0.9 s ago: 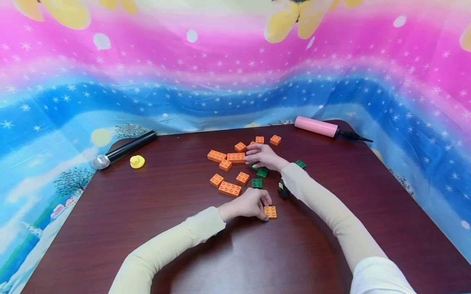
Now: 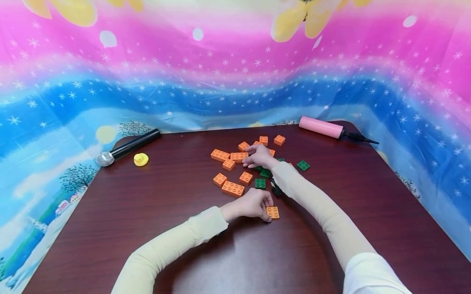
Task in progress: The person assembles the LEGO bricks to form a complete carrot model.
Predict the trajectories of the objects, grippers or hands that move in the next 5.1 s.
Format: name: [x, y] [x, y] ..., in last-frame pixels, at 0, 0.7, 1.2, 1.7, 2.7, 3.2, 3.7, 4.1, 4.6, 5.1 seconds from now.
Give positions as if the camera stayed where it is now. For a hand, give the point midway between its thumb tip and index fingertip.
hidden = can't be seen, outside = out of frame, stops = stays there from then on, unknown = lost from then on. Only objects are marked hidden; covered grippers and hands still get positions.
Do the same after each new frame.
flat orange square LEGO plate: [273, 212] [265, 208] [264, 206] [264, 205] [261, 202] [261, 206] stops
long orange LEGO brick: [239, 157] [238, 158] [244, 153] [256, 160] [264, 189] [262, 198] stops
left hand: [267, 214] [260, 209] [259, 207] [259, 205] [251, 197] [251, 199] stops
right hand: [240, 155] [240, 156] [246, 152] [257, 159] [266, 187] [264, 197] stops

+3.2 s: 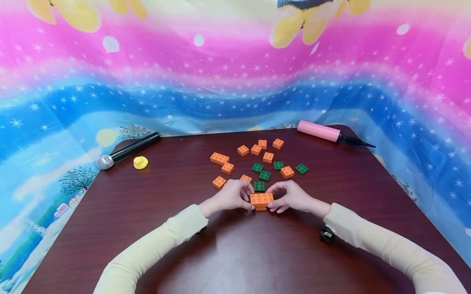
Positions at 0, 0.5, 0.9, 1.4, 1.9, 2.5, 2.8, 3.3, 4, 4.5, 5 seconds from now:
left hand: [250, 201] [250, 203] [250, 203] [249, 203] [249, 203] [249, 203] [249, 204] [248, 205] [250, 202] [251, 202] [241, 195]
right hand: [263, 199] [262, 202] [262, 202] [262, 202] [261, 202] [262, 202] [261, 203] [256, 187] [261, 199] stops

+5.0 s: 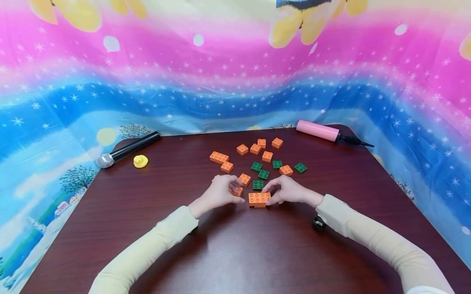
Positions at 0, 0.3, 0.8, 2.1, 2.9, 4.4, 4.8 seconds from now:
long orange LEGO brick: [237, 191] [237, 191] [233, 190] [251, 189] [269, 192] stops
left hand: [240, 194] [228, 187] [226, 188] [240, 188] [255, 192] [258, 195] [258, 195]

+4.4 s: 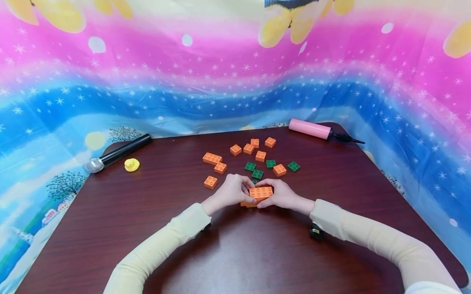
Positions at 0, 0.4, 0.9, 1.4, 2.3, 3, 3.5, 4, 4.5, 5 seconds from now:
left hand: [252, 195] [252, 195] [252, 195] [252, 195] [252, 196] [252, 195] [253, 195] [252, 196] [251, 198] [240, 199]

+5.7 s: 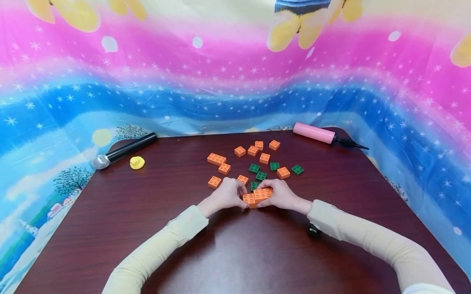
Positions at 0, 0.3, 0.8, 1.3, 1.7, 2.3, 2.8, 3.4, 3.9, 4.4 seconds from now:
long orange LEGO brick: [216, 158] [216, 158] [216, 158] [216, 158] [217, 159] [218, 159] [215, 155] [237, 163] [241, 187] [242, 190]
left hand: [244, 200] [244, 199] [235, 173] [210, 155] [208, 156] [211, 159] [207, 156] [230, 164] [233, 187] [235, 191]

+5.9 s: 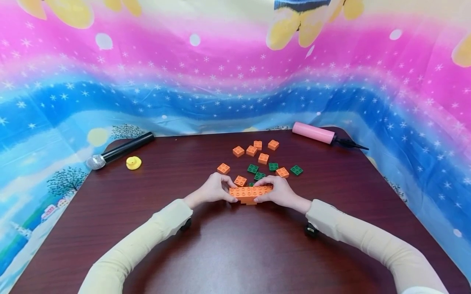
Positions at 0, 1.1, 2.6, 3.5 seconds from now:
small square orange LEGO brick: [213, 184] [213, 184] [221, 179] [233, 188]
left hand: [233, 195] [215, 176] [219, 181] [231, 189]

